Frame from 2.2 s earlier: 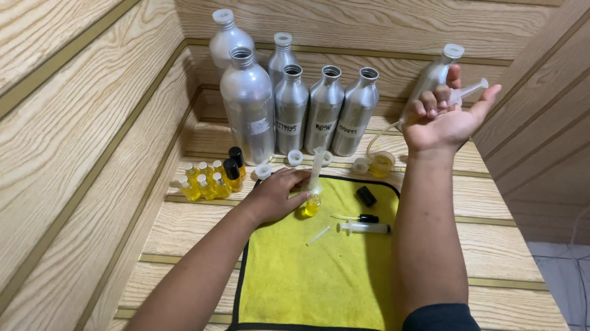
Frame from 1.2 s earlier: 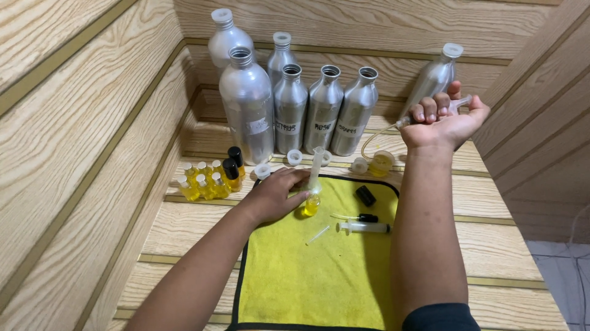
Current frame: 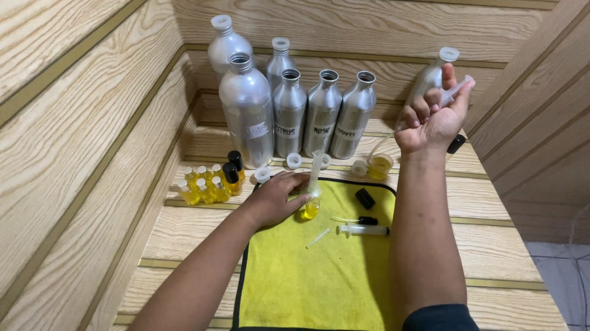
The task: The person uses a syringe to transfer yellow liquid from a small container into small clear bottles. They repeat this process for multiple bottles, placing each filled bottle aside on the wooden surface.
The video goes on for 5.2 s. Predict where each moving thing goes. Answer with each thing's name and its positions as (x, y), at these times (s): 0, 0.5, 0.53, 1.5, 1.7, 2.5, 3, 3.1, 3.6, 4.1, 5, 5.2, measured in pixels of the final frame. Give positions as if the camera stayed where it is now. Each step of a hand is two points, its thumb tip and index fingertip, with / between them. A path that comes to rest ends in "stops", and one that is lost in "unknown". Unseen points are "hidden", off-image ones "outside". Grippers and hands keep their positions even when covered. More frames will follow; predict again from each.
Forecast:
clear plastic syringe with flexible tube: (433, 103) (428, 109) (428, 109) (427, 110) (426, 111) (427, 113) (423, 112) (422, 110) (428, 106) (429, 107) (424, 111) (421, 113)
right hand: (470, 82)/(447, 67) (475, 89)/(434, 76) (474, 88)/(434, 77) (469, 86)/(435, 78) (467, 86)/(434, 79) (462, 88)/(439, 83) (455, 89)/(435, 83) (454, 89)/(436, 83) (461, 81)/(443, 71) (478, 87)/(436, 73) (460, 87)/(436, 79) (452, 88)/(436, 81)

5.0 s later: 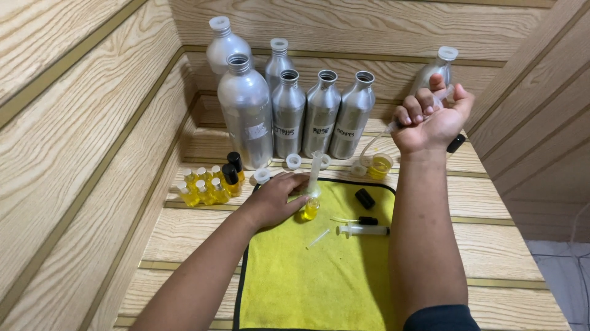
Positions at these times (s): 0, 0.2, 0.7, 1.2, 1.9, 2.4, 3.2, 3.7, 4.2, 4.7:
clear plastic syringe with flexible tube: (423, 109) (420, 111) (419, 101) (424, 101) (420, 108) (434, 69) (363, 41) (345, 30) (330, 24) (336, 29)
right hand: (459, 84)/(435, 76) (451, 86)/(435, 78) (446, 77)/(429, 73) (464, 78)/(432, 67) (450, 84)/(433, 77) (477, 66)/(481, 51) (393, 54)/(396, 35) (377, 13)/outside (364, 2)/outside (384, 2)/outside

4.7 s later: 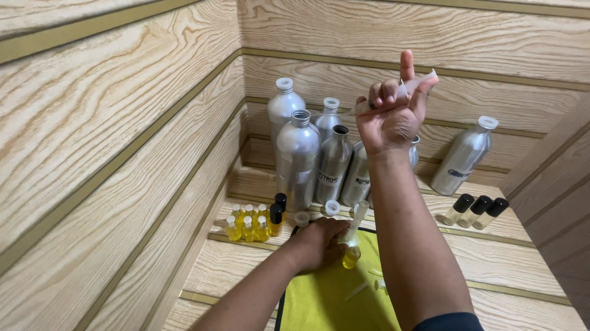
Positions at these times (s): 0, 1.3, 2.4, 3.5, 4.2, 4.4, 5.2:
clear plastic syringe with flexible tube: (390, 96) (384, 89) (381, 87) (388, 86) (443, 120) (489, 149) (494, 165)
right hand: (437, 78)/(406, 53) (419, 82)/(410, 74) (412, 74)/(403, 67) (432, 68)/(406, 47) (505, 117)/(472, 96) (552, 153)/(535, 130) (550, 164)/(526, 149)

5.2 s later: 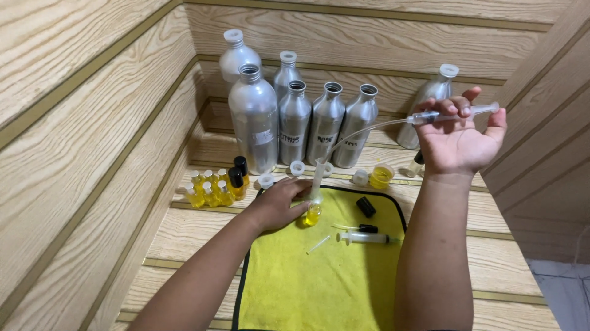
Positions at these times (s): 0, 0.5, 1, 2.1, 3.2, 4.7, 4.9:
clear plastic syringe with flexible tube: (449, 114) (450, 120) (455, 120) (444, 117) (448, 114) (505, 108) (510, 114)
right hand: (501, 109)/(478, 94) (501, 111)/(479, 96) (505, 111)/(487, 100) (498, 108)/(475, 98) (493, 103)/(481, 86) (561, 106)/(555, 86) (564, 107)/(546, 87)

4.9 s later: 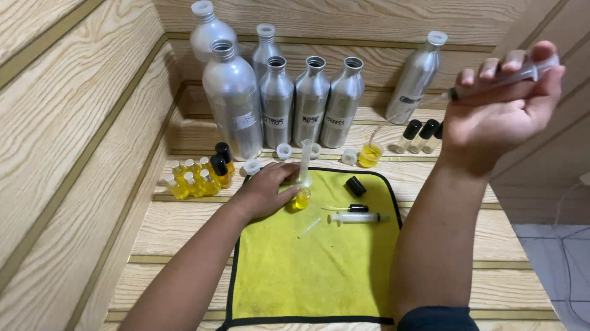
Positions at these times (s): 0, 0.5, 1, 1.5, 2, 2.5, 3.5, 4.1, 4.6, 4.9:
clear plastic syringe with flexible tube: (500, 81) (447, 88) (434, 92) (421, 93) (421, 88) (422, 96) (423, 99) (424, 96) (414, 94) (416, 96)
right hand: (556, 70)/(537, 50) (483, 72)/(467, 70) (463, 72)/(448, 75) (448, 66)/(435, 45) (453, 59)/(448, 33) (472, 73)/(435, 56) (462, 78)/(442, 65) (455, 79)/(440, 77) (436, 70)/(426, 71) (444, 68)/(431, 62)

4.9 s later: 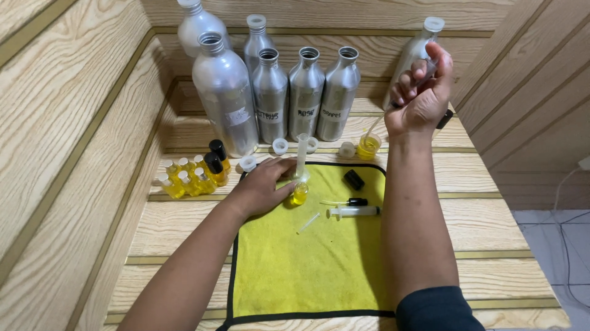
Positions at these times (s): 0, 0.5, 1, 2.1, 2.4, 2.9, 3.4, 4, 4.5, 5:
clear plastic syringe with flexible tube: (414, 85) (419, 80) (414, 80) (416, 86) (417, 87) (412, 81) (420, 81) (421, 87) (416, 98) (417, 98)
right hand: (443, 54)/(429, 49) (457, 51)/(440, 29) (464, 55)/(421, 54) (457, 61)/(437, 56) (451, 64)/(438, 59) (444, 57)/(422, 56) (459, 59)/(432, 44) (486, 74)/(432, 67) (462, 86)/(431, 76) (460, 88)/(437, 79)

